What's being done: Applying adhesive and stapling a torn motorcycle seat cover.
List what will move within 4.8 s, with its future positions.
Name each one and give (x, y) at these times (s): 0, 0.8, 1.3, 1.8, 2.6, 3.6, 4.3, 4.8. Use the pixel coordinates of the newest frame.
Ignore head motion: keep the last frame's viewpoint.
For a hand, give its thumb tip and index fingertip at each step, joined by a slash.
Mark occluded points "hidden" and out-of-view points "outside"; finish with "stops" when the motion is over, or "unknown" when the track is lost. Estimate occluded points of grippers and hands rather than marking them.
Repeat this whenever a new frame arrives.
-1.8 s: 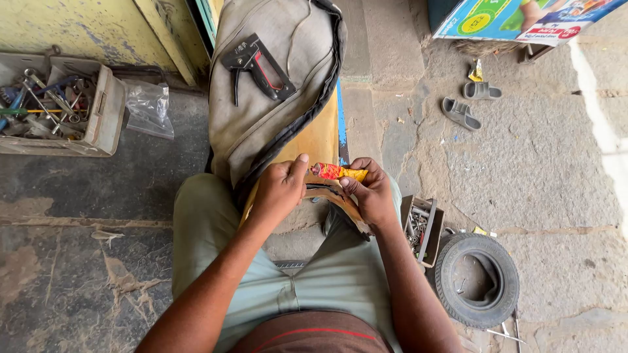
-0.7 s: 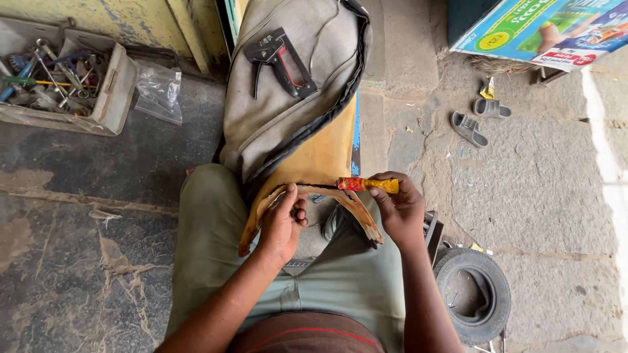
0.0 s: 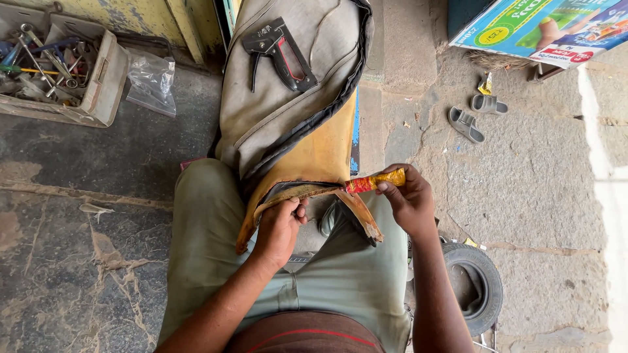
red and yellow adhesive tube: (374, 181) (344, 173) (377, 177) (345, 174) (340, 172) (391, 190) (393, 190) (389, 187)
left hand: (294, 200)/(300, 199) (294, 196)/(302, 199) (294, 196)/(300, 199) (293, 194)/(301, 199) (278, 187)/(294, 190) (284, 200)/(294, 184) stops
right hand: (381, 184)/(384, 174) (349, 176)/(354, 165) (383, 179)/(386, 170) (350, 176)/(353, 164) (345, 171)/(349, 161) (396, 191)/(400, 182) (398, 193)/(402, 184) (395, 189)/(399, 179)

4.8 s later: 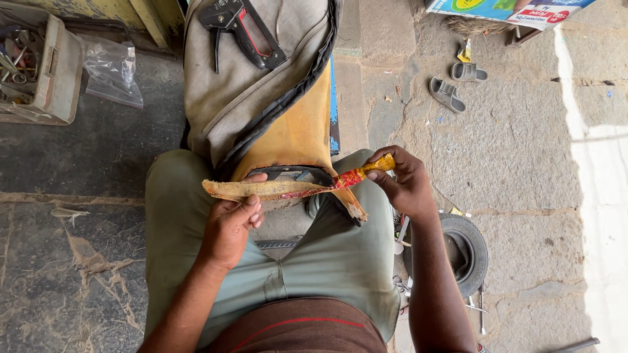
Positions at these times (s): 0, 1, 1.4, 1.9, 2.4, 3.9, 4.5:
red and yellow adhesive tube: (362, 173) (357, 174) (357, 173) (357, 172) (345, 175) (312, 172) (348, 172)
left hand: (254, 195)/(264, 179) (253, 196)/(264, 179) (254, 198)/(264, 180) (253, 198)/(262, 179) (255, 199)/(263, 180) (235, 216)/(235, 197) (235, 215)/(235, 195)
right hand: (368, 174)/(372, 164) (362, 176)/(365, 164) (361, 174)/(365, 164) (360, 174)/(364, 162) (351, 176)/(355, 164) (318, 174)/(322, 159) (353, 174)/(358, 161)

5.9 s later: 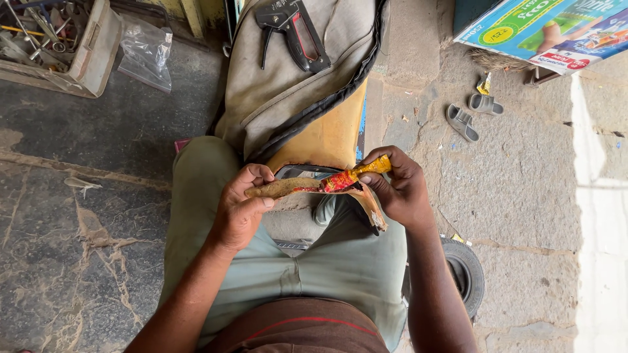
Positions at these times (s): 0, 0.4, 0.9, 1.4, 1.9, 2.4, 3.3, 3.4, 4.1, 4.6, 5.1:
red and yellow adhesive tube: (355, 175) (334, 166) (324, 172) (334, 175) (351, 189) (357, 193) (367, 193) (361, 196) (365, 196) (356, 194) (354, 189)
torn yellow seat foam strip: (289, 186) (286, 185) (281, 188) (291, 191) (305, 194) (311, 199) (324, 188) (326, 187) (324, 186) (322, 185) (321, 176)
left hand: (268, 202)/(270, 177) (271, 204)/(269, 190) (266, 206)/(267, 196) (273, 210)/(275, 201) (279, 218)/(288, 205) (289, 221)/(296, 206) (314, 210)/(309, 201) (315, 211)/(313, 201) (314, 208)/(310, 198) (316, 201)/(312, 189) (316, 200)/(311, 183)
right hand: (360, 176)/(365, 163) (342, 168)/(346, 154) (329, 175)/(333, 159) (340, 179)/(345, 163) (358, 193)/(364, 178) (365, 199)/(373, 182) (378, 199)/(387, 182) (368, 202)/(379, 186) (374, 201)/(385, 189) (364, 200)/(377, 186) (362, 192)/(374, 181)

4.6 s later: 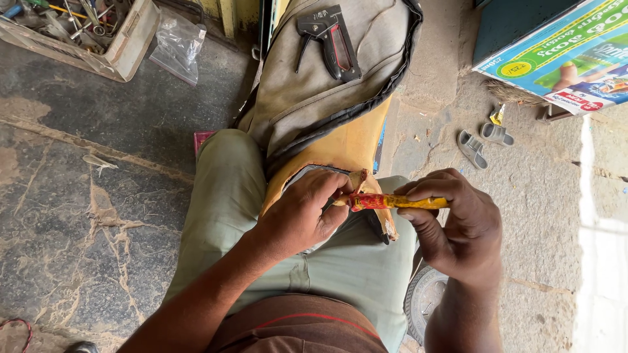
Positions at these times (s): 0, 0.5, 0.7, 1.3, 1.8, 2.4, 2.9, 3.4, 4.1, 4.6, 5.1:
red and yellow adhesive tube: (392, 202) (390, 197) (397, 189) (392, 195) (386, 197) (385, 190) (442, 171) (453, 190) (361, 200) (363, 187) (369, 187)
torn yellow seat foam strip: (353, 190) (352, 182) (350, 181) (351, 181) (350, 180) (350, 180) (324, 175) (330, 173) (324, 172) (317, 175) (339, 173)
left hand: (345, 206)/(343, 193) (344, 204)/(343, 187) (344, 199)/(341, 188) (344, 202)/(339, 189) (345, 205)/(342, 189) (334, 198)/(335, 186) (295, 186)/(292, 181) (302, 187)/(298, 186) (304, 188)/(294, 190) (305, 193)/(285, 199) (333, 168)/(327, 167)
right hand: (399, 208)/(415, 196) (397, 201)/(411, 191) (406, 194)/(419, 183) (397, 198)/(411, 187) (392, 202)/(406, 192) (396, 195)/(406, 179) (440, 194)/(431, 176) (438, 202)/(436, 187) (345, 199)/(349, 194) (350, 189)/(350, 188) (352, 188)/(355, 183)

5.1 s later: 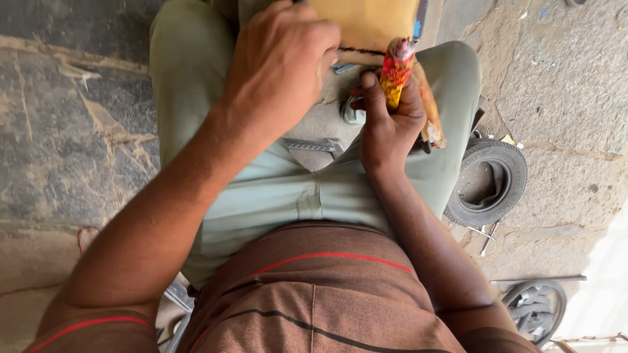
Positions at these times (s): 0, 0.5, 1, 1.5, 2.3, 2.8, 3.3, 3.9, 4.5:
red and yellow adhesive tube: (396, 73) (402, 77) (390, 77) (408, 100) (405, 42) (402, 27) (429, 33) (435, 58) (405, 67)
torn yellow seat foam strip: (345, 57) (349, 54) (357, 52) (358, 76) (352, 60) (359, 57) (362, 52) (384, 57) (375, 57)
left hand: (336, 51)/(324, 51) (340, 63)/(334, 48) (346, 69)/(346, 35) (351, 80)/(346, 55) (340, 69)/(336, 37) (358, 69)/(349, 45) (358, 56)/(348, 36) (379, 62)/(380, 46) (378, 63)/(376, 22)
right hand: (370, 78)/(375, 69) (376, 79)/(387, 60) (367, 77)/(374, 64) (381, 106)/(375, 97) (380, 55)/(393, 50) (372, 64)/(384, 38) (401, 61)/(405, 50) (402, 83)/(412, 66) (391, 83)/(395, 48)

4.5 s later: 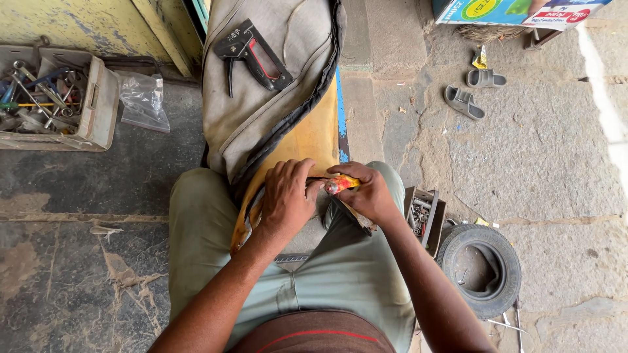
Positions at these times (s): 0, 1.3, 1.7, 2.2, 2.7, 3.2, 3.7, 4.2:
red and yellow adhesive tube: (341, 183) (332, 179) (339, 154) (327, 175) (326, 178) (329, 174) (384, 170) (325, 179)
torn yellow seat foam strip: (317, 181) (304, 186) (305, 185) (304, 185) (304, 186) (304, 186) (305, 185) (286, 187)
left hand: (321, 184)/(311, 162) (297, 184)/(285, 179) (299, 184)/(285, 175) (298, 183)/(283, 170) (298, 183)/(284, 169) (298, 183)/(283, 169) (300, 183)/(284, 169) (286, 192)/(272, 176)
right hand: (335, 195)/(331, 173) (322, 189)/(320, 176) (342, 172)/(347, 156) (346, 183)/(340, 168) (343, 184)/(340, 171) (345, 180)/(341, 169) (356, 181)/(365, 173) (311, 193)/(310, 173)

